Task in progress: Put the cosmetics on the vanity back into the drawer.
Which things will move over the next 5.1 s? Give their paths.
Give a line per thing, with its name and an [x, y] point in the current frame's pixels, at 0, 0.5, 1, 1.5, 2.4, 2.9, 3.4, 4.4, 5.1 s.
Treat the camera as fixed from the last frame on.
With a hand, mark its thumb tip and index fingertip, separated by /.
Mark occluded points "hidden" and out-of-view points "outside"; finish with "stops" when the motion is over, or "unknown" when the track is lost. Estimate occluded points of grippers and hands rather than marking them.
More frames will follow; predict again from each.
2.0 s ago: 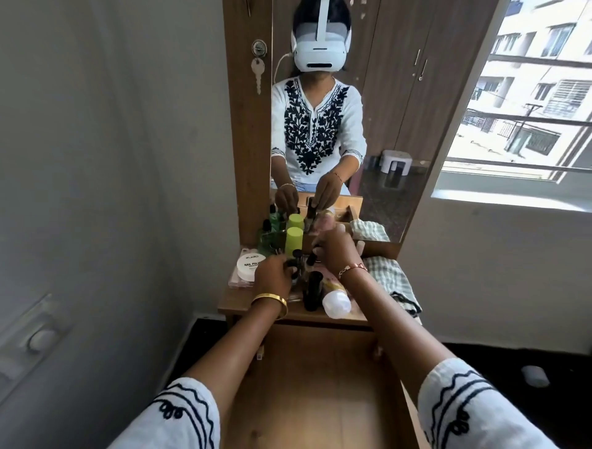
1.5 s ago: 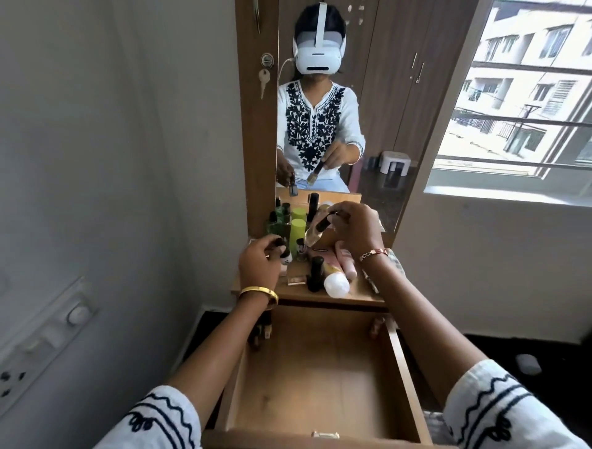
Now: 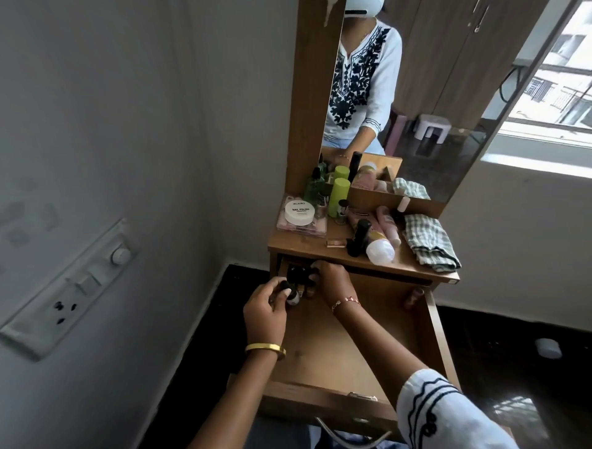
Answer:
small dark bottle with white label: [292, 295] [310, 308] [347, 331] [417, 349] [427, 370] [430, 365] stops
pink Vaseline lotion tube: [372, 237] [372, 237] [372, 237] [372, 237] [372, 237] [372, 237] [371, 233] [398, 216] [336, 217]
left hand: [284, 291]/[283, 278] [304, 300]/[307, 285] [337, 312]/[333, 272] [374, 323]/[365, 302] [351, 319]/[353, 313] [353, 274]/[357, 269] [358, 238]/[344, 221] [365, 232]/[355, 219] [345, 233]/[337, 223]
right hand: [314, 274]/[312, 268] [320, 304]/[313, 295] [348, 304]/[347, 302] [430, 342]/[421, 343] [440, 348]/[428, 343] [399, 264]/[400, 257] [366, 251]/[383, 239] [403, 245]/[424, 234] [399, 248]/[398, 245]

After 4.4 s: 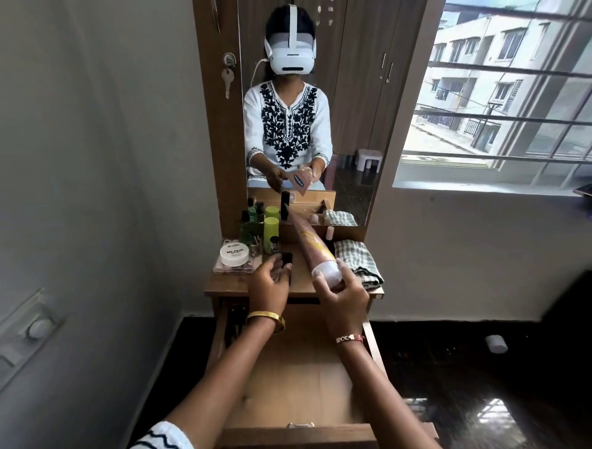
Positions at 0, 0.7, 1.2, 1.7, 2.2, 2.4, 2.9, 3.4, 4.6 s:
pink Vaseline lotion tube: [313, 245] [257, 255] [244, 281] [256, 317] [283, 339] [284, 344] [284, 344] [285, 346] [277, 412]
black cylindrical cosmetic tube: [287, 265] [287, 265] [286, 270] [321, 278] [350, 300] [350, 318] [342, 319] stops
left hand: [287, 264]/[279, 253] [264, 268]/[256, 260] [240, 295]/[235, 285] [256, 329]/[246, 319] [280, 354]/[267, 334] [280, 357]/[268, 336] [281, 357]/[269, 335] [281, 361]/[272, 338] [266, 399]/[267, 391]
right hand: [315, 271]/[336, 258] [317, 274]/[316, 271] [290, 264]/[282, 248] [338, 280]/[336, 276] [360, 293]/[365, 290] [353, 315]/[354, 301] [346, 321]/[340, 305] [348, 318]/[346, 314] [308, 377]/[308, 376]

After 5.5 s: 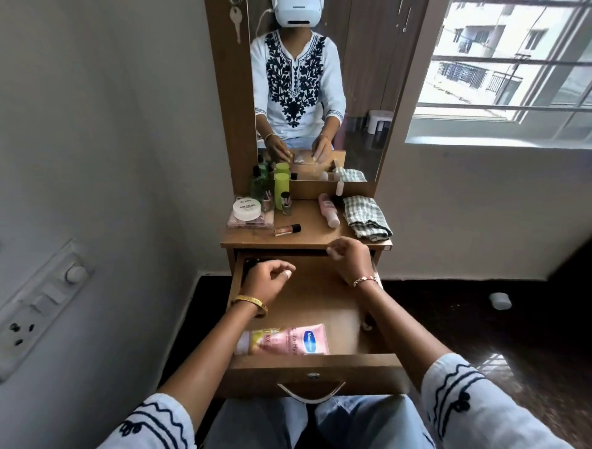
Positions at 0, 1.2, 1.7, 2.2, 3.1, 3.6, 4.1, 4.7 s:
slim pink bottle: [328, 210] [327, 210] [296, 256] [315, 292] [331, 323] [355, 346] [359, 348] [352, 344]
left hand: [288, 270]/[294, 268] [303, 227]/[309, 232] [300, 258]/[302, 256] [313, 304]/[311, 275] [312, 324]/[317, 307] [307, 328]/[298, 304] [298, 318]/[298, 307] [278, 254]/[283, 251]
right hand: [330, 249]/[331, 247] [330, 224]/[342, 234] [300, 290]/[316, 289] [320, 280]/[328, 287] [319, 333]/[322, 318] [347, 347]/[340, 340] [349, 339]/[337, 339] [312, 254]/[311, 254]

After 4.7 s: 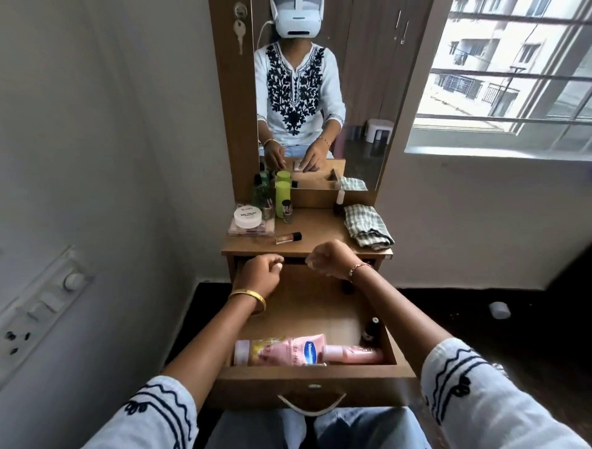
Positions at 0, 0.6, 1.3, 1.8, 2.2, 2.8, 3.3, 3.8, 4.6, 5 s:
small peach makeup vial with black cap: [289, 238] [284, 237] [264, 226] [266, 234] [267, 269] [232, 286] [242, 284] [259, 290] [364, 281] [359, 288]
clear nail polish with black cap: [287, 211] [287, 211] [286, 210] [296, 214] [324, 245] [263, 288] [258, 292] stops
left hand: [279, 263]/[284, 259] [270, 237]/[269, 233] [262, 219]/[263, 221] [262, 228]/[264, 227] [268, 264]/[273, 267] [227, 282]/[225, 282] [240, 284]/[238, 277] [256, 299]/[259, 295] [320, 298]/[322, 295] [307, 300]/[310, 296]
right hand: [313, 263]/[312, 263] [297, 238]/[301, 238] [286, 206]/[284, 195] [302, 212]/[299, 205] [326, 240]/[332, 233] [266, 290]/[263, 282] [258, 294]/[255, 282] [263, 287]/[258, 282] [365, 287]/[361, 282] [358, 291]/[356, 284]

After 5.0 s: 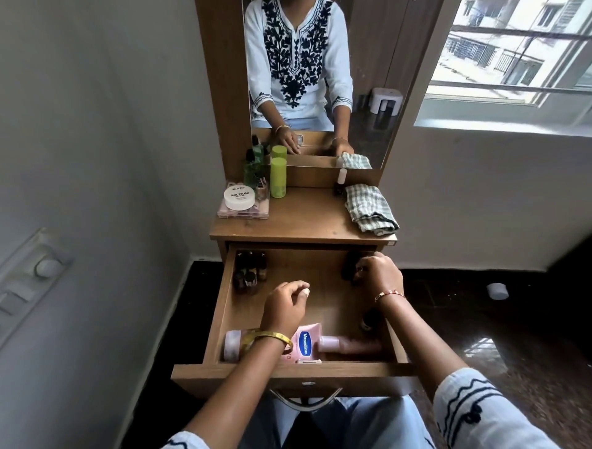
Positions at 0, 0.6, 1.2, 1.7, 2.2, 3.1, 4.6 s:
pinkish nail polish with black cap: [262, 190] [262, 190] [262, 190] [262, 183] [277, 193] [275, 237] hidden
round white nail polish wipes jar: [239, 196] [239, 196] [239, 196] [240, 196] [239, 200] [228, 211] [264, 283]
left hand: [303, 289]/[307, 284] [294, 279]/[301, 272] [224, 199]/[228, 193] [240, 193]/[222, 196] [236, 200]/[226, 201] [228, 209]/[220, 213] [258, 283]/[250, 274]
right hand: [358, 279]/[356, 271] [346, 253]/[347, 252] [269, 187]/[262, 166] [261, 180]/[264, 171] [274, 190]/[282, 177] [276, 232]/[280, 225] [281, 282]/[281, 280]

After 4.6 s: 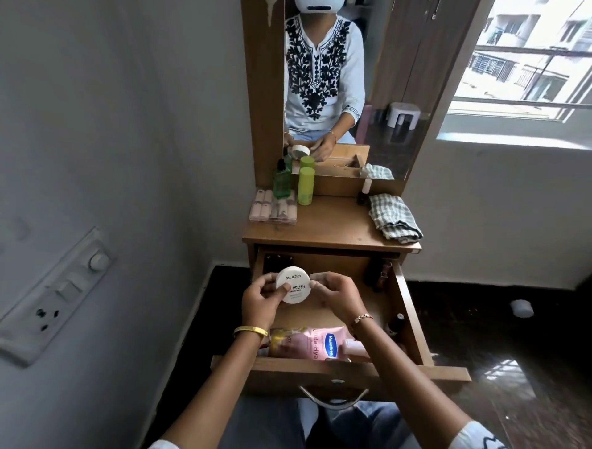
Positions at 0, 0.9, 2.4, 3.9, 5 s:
round white nail polish wipes jar: [293, 284] [284, 313] [272, 313] stops
lime green cylindrical bottle: [305, 186] [305, 186] [305, 186] [262, 195] [312, 266]
translucent green bottle with black cap: [282, 181] [282, 181] [282, 181] [281, 181] [354, 250]
left hand: [288, 284]/[280, 276] [246, 280]/[252, 275] [260, 208]/[267, 204] [276, 196]/[268, 196] [332, 276]/[320, 271]
right hand: [309, 284]/[308, 282] [291, 306]/[299, 312] [313, 192]/[310, 185] [284, 166]/[278, 158] [364, 231]/[365, 228]

